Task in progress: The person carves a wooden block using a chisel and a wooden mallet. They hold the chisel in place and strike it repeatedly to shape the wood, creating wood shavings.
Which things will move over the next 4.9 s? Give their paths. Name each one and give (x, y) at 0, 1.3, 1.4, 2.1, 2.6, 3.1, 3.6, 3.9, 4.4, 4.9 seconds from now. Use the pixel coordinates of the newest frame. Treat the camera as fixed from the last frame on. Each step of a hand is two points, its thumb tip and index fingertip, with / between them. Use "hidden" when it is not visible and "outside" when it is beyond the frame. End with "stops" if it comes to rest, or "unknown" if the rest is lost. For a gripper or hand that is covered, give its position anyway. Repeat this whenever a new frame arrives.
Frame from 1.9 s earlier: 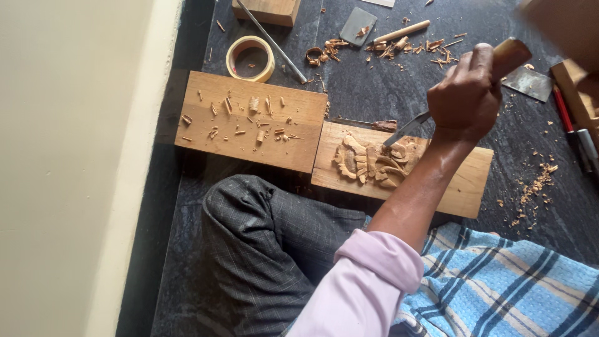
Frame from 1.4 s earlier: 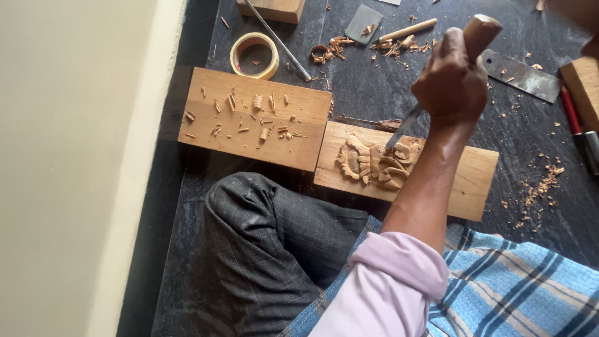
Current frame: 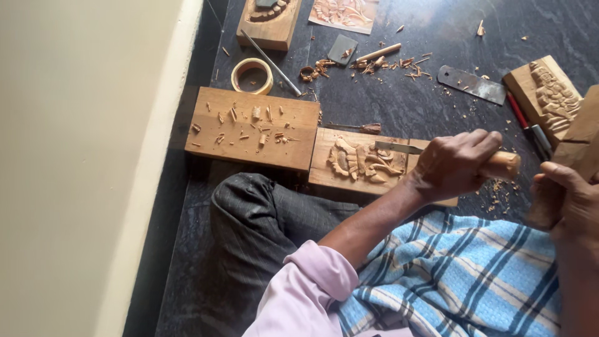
wooden-handled chisel: (446, 156) (442, 137) (443, 136) (441, 133) (433, 129) (442, 133) (443, 132) (441, 133) (440, 132) (436, 131)
wooden mallet: (573, 157) (549, 141) (551, 143) (553, 146) (557, 143) (562, 146) (566, 148) (551, 144) (554, 139) (552, 138)
left hand: (497, 159)/(496, 142) (491, 131)/(488, 113) (490, 129)/(492, 114) (482, 126)/(484, 107) (468, 113)/(470, 100) (485, 123)/(486, 109) (485, 125)/(485, 106) (482, 125)/(482, 108) (476, 122)/(479, 110) (474, 121)/(477, 107)
right hand: (547, 169)/(551, 176) (526, 187)/(526, 189) (527, 192)/(532, 191) (538, 189)/(544, 186) (536, 178)/(550, 172) (560, 180)/(559, 173) (542, 185)/(552, 186) (536, 185)/(540, 181) (533, 185)/(538, 186) (534, 180)/(542, 180)

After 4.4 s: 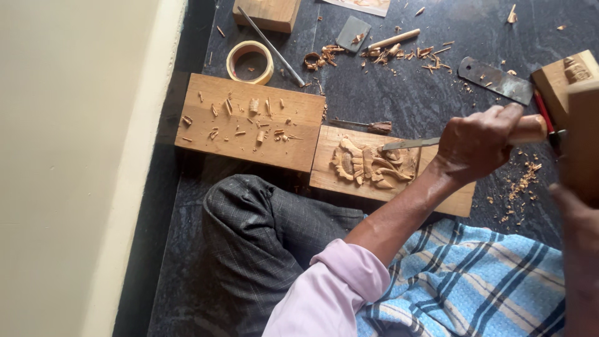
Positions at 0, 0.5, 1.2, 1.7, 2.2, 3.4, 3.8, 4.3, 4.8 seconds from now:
wooden-handled chisel: (463, 138) (460, 137) (456, 142) (451, 146) (447, 150) (457, 161) (459, 148) (463, 140) (458, 139)
wooden mallet: (582, 145) (581, 145) (574, 143) (587, 145) (573, 159) outside outside (593, 143) outside
left hand: (507, 130)/(512, 116) (506, 129)/(511, 114) (501, 134)/(507, 117) (499, 142)/(499, 130) (505, 144)/(494, 139) (517, 162)/(510, 152) (519, 145)/(514, 132) (518, 130)/(519, 119) (508, 130)/(507, 115)
right hand: (554, 194)/(557, 195) (556, 189)/(564, 189) (561, 200)/(573, 194) (563, 209)/(575, 204) (568, 210)/(591, 202) (586, 204)/(597, 190) (584, 190)/(594, 177) (578, 206)/(584, 202) (569, 201)/(578, 202)

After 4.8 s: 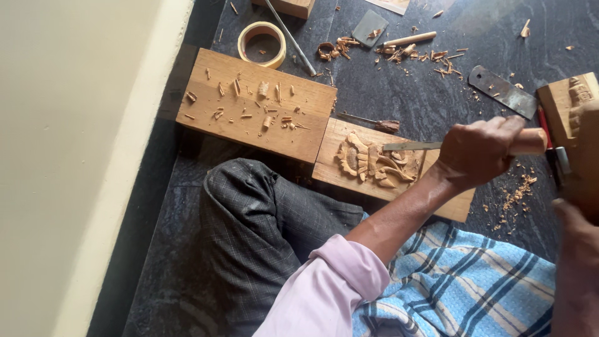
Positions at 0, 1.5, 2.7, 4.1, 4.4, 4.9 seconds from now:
wooden-handled chisel: (463, 144) (470, 142) (468, 137) (461, 134) (457, 137) (487, 168)
wooden mallet: (585, 164) (576, 159) (571, 148) (567, 137) (566, 135) (595, 190)
left hand: (513, 140)/(515, 126) (525, 131)/(533, 108) (513, 126)/(520, 113) (505, 121)/(506, 109) (501, 122)/(500, 111) (541, 173)/(544, 165)
right hand: (550, 217)/(558, 218) (549, 211)/(559, 220) (543, 203)/(551, 214) (559, 185)/(566, 185) (561, 195)/(565, 194) (577, 193)/(575, 190)

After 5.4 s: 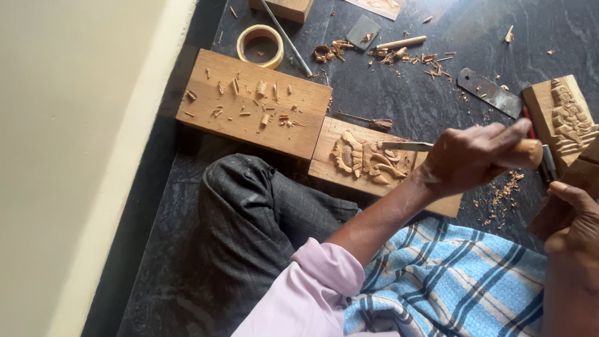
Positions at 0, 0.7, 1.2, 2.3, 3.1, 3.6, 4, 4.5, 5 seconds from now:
wooden-handled chisel: (461, 150) (457, 74) (386, 70) (479, 199) (422, 216) (420, 211) (417, 207) (408, 209) (416, 210)
wooden mallet: (571, 192) (561, 164) (488, 157) (510, 177) stops
wooden block with floral carving: (388, 166) (388, 166) (388, 166) (414, 155) (423, 160) stops
left hand: (522, 155)/(528, 117) (485, 75)/(478, 39) (413, 88)/(416, 73) (395, 208)/(374, 136) (422, 191)/(383, 143) (416, 186)/(381, 147) (413, 185)/(382, 149) (414, 179)/(383, 150) (421, 185)/(384, 149)
right hand: (558, 189)/(564, 187) (533, 190)/(554, 171) (476, 183)/(495, 170) (469, 224)/(477, 203) (421, 241)/(428, 213) (413, 239)/(427, 209) (414, 237)/(425, 210) (396, 236)/(418, 211) (411, 238)/(423, 216)

